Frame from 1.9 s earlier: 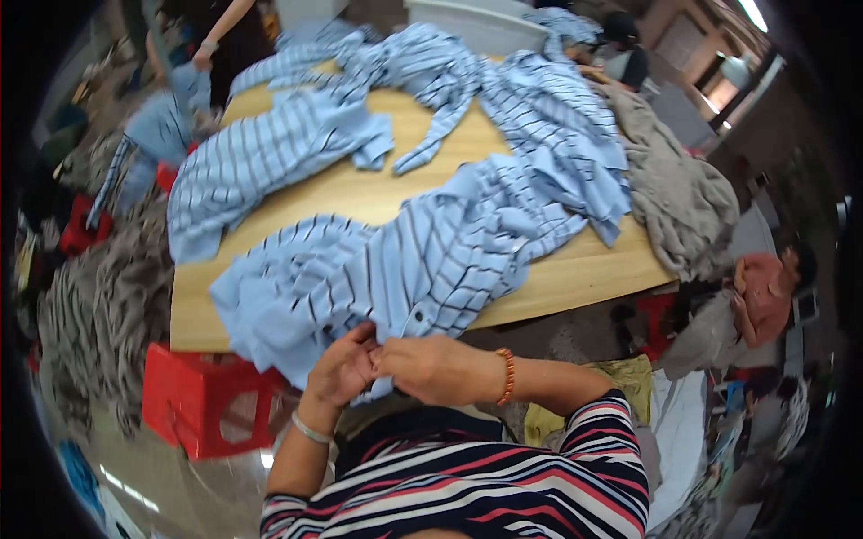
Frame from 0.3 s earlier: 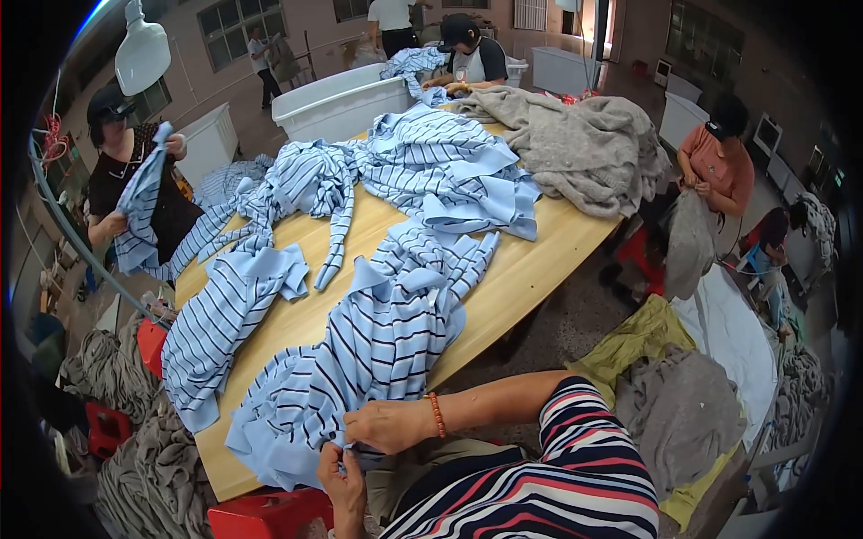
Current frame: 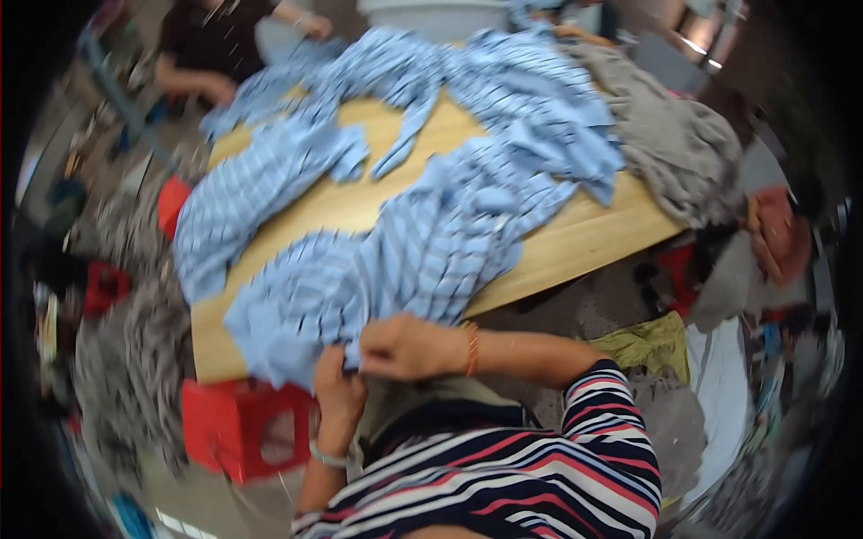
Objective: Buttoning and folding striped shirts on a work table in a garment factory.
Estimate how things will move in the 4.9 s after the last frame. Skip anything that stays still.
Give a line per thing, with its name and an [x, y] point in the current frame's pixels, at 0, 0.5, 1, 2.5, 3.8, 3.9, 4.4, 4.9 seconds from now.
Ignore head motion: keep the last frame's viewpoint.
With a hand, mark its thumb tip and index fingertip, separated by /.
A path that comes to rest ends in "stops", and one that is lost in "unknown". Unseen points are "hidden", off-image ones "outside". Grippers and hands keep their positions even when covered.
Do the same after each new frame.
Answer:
light blue striped button shirt: [398, 269] [361, 305] [357, 303] [404, 269] [377, 294] [359, 301] [357, 311] [403, 282]
left hand: [353, 367]/[350, 357] [364, 390]/[361, 379] [365, 396]/[364, 392] [349, 391]/[342, 381] [342, 403]/[345, 394] [352, 409]/[353, 397] [370, 418]/[366, 407] [332, 398]/[360, 378]
right hand: [368, 363]/[376, 354] [374, 341]/[383, 337] [377, 382]/[358, 376] [362, 383]/[364, 372] [359, 398]/[336, 386] [369, 401]/[350, 395] [382, 411]/[368, 406] [366, 414]/[359, 414]

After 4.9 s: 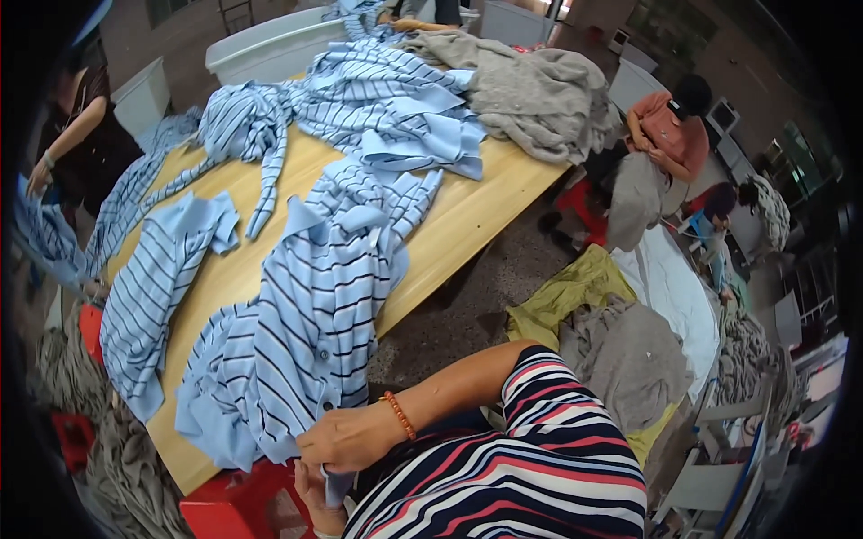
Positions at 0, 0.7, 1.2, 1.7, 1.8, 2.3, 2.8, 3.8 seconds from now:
light blue striped button shirt: [310, 330] [285, 358] [282, 368] [290, 358] [286, 350] [290, 358] [272, 370] [580, 244]
left hand: [297, 462]/[314, 434] [337, 453]/[334, 446] [305, 457]/[306, 453] [310, 462]/[311, 459] [318, 464]/[312, 455] [318, 462]/[313, 454] [299, 459]/[272, 440] [272, 364]/[232, 341]
right hand: [330, 465]/[323, 468] [325, 439]/[324, 439] [341, 459]/[327, 460] [328, 462]/[308, 454] [328, 458]/[311, 451] [335, 446]/[318, 449] [321, 447]/[307, 451] [612, 223]/[607, 203]

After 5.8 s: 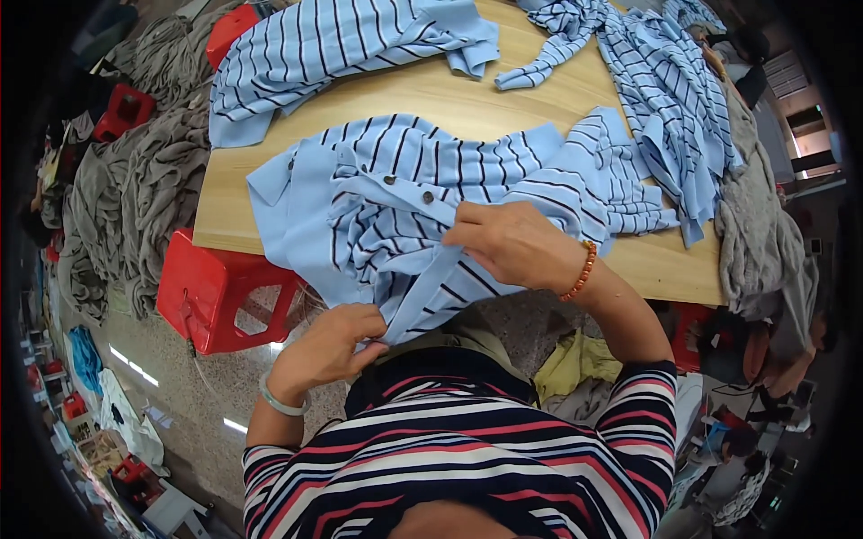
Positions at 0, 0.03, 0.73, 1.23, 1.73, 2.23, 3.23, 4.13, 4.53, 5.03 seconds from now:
light blue striped button shirt: [472, 243] [472, 242] [482, 233] [495, 208] [481, 194] [472, 193] [478, 189] [490, 197] [493, 209] [477, 229]
left hand: [382, 351]/[378, 337] [381, 350]/[378, 334] [453, 296]/[452, 286] [414, 282]/[420, 266] [364, 235]/[370, 215] [353, 251]/[354, 215] [394, 227]/[378, 242] [411, 241]/[414, 239] [418, 250]/[418, 246] [421, 301]/[418, 290]
right hand: [478, 240]/[457, 230] [477, 245]/[460, 236] [480, 281]/[472, 274] [446, 273]/[448, 262] [427, 264]/[435, 250] [423, 256]/[429, 249] [418, 249]/[427, 239] [441, 257]/[439, 248] [449, 259]/[448, 255] [450, 274]/[444, 266]

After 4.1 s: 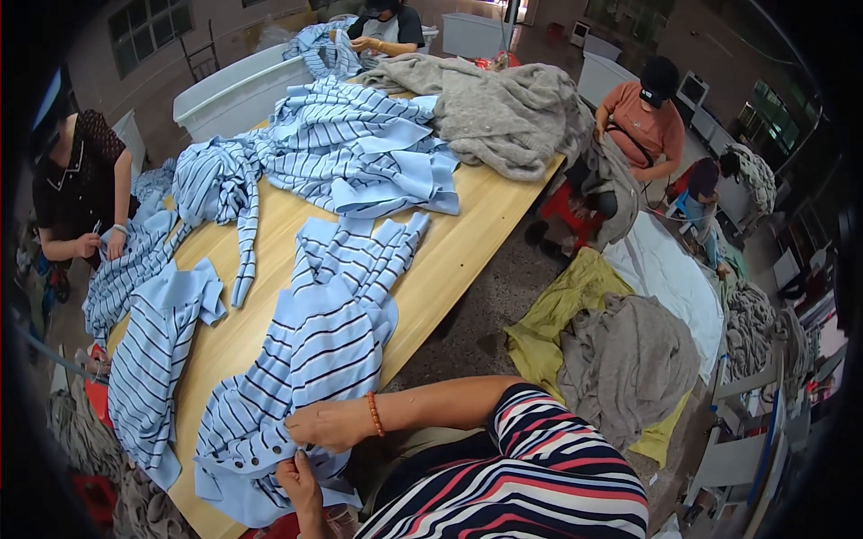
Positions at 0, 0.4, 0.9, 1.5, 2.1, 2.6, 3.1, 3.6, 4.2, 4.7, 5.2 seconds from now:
light blue striped button shirt: [313, 371] [314, 380] [299, 419] [307, 424] [300, 424] [301, 423] [299, 423] [305, 419] [302, 423] [304, 430] [307, 429]
left hand: [298, 449]/[302, 444] [305, 451]/[306, 447] [328, 480]/[322, 475] [303, 470]/[297, 453] [279, 453]/[286, 454] [301, 470]/[301, 464] [304, 474]/[304, 465] [307, 471]/[310, 477] [322, 494]/[322, 491] [332, 504]/[321, 495] [285, 487]/[280, 477]
right hand: [317, 443]/[309, 440] [314, 443]/[314, 440] [309, 458]/[298, 458] [341, 465]/[327, 469] [338, 469]/[322, 474] [325, 470]/[307, 472] [319, 465]/[296, 465] [319, 460]/[304, 462] [310, 454]/[304, 450] [328, 492]/[320, 494] [342, 490]/[331, 492]

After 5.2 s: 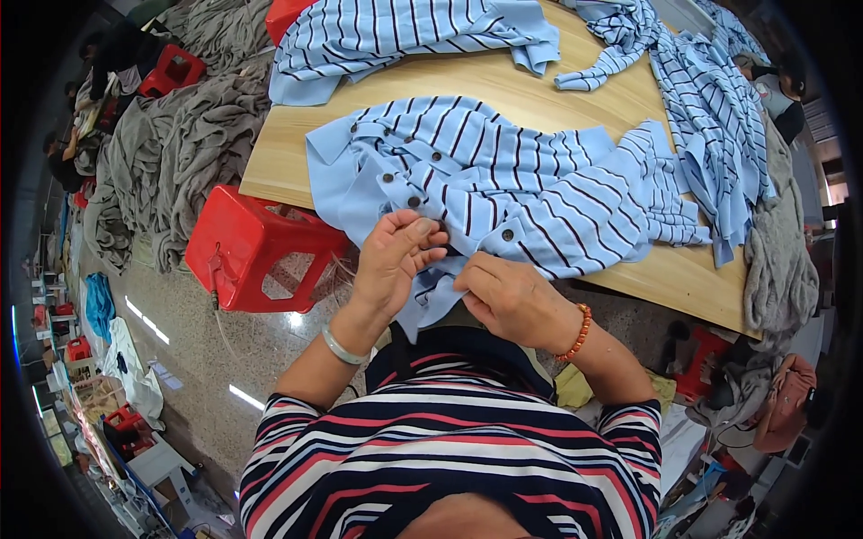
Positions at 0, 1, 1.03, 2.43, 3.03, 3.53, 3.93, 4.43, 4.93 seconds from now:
light blue striped button shirt: [526, 226] [522, 226] [522, 226] [518, 221] [524, 218] [513, 220] [507, 231] [506, 229] [540, 217]
left hand: [424, 230]/[424, 215] [427, 241]/[434, 242] [425, 239]/[432, 240] [435, 273]/[440, 257] [434, 265]/[442, 261] [400, 289]/[410, 274] [418, 308]/[421, 291] [399, 283]/[420, 260] [392, 249]/[395, 247]
right hand: [473, 296]/[468, 288] [474, 300]/[469, 292] [473, 301]/[468, 292] [458, 276]/[456, 259] [468, 268]/[456, 258] [458, 249]/[464, 246] [442, 295]/[432, 285] [441, 301]/[429, 289] [419, 294]/[419, 284]

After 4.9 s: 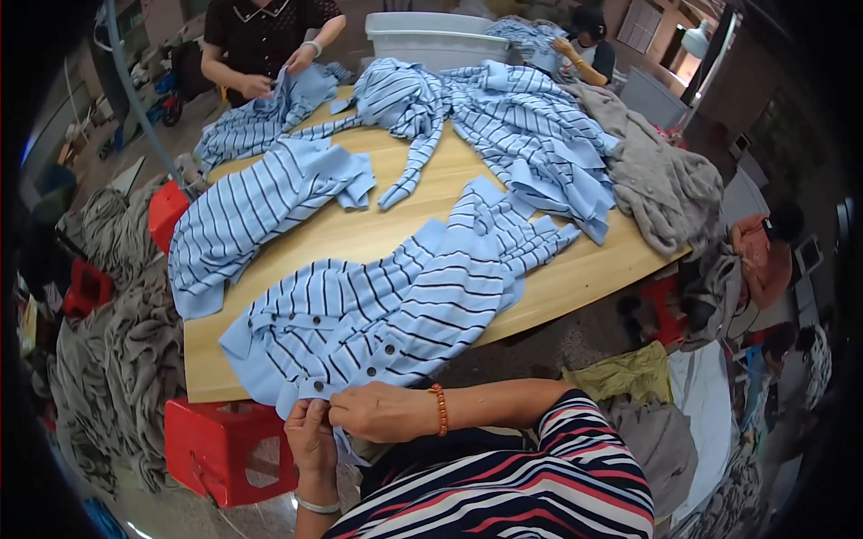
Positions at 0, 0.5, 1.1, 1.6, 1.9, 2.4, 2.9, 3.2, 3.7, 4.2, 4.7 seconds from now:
light blue striped button shirt: [411, 323] [420, 317] [417, 320] [416, 322] [416, 320] [413, 322] [383, 351] [384, 352] [391, 347] [384, 343] [417, 322]
left hand: [318, 404]/[320, 401] [315, 409]/[317, 395] [330, 420]/[325, 400] [326, 419]/[330, 413] [324, 413]/[330, 407] [328, 438]/[326, 433] [357, 441]/[349, 435] [361, 444]/[354, 432] [314, 418]/[320, 404] [311, 422]/[313, 405] [303, 422]/[311, 412]
right hand: [352, 427]/[348, 420] [345, 423]/[338, 414] [344, 417]/[342, 408] [349, 418]/[347, 411] [351, 410]/[346, 407] [340, 407]/[343, 398] [366, 433]/[355, 428] [365, 435]/[353, 431] [360, 443]/[351, 437] [344, 435]/[335, 427] [329, 431]/[323, 422]

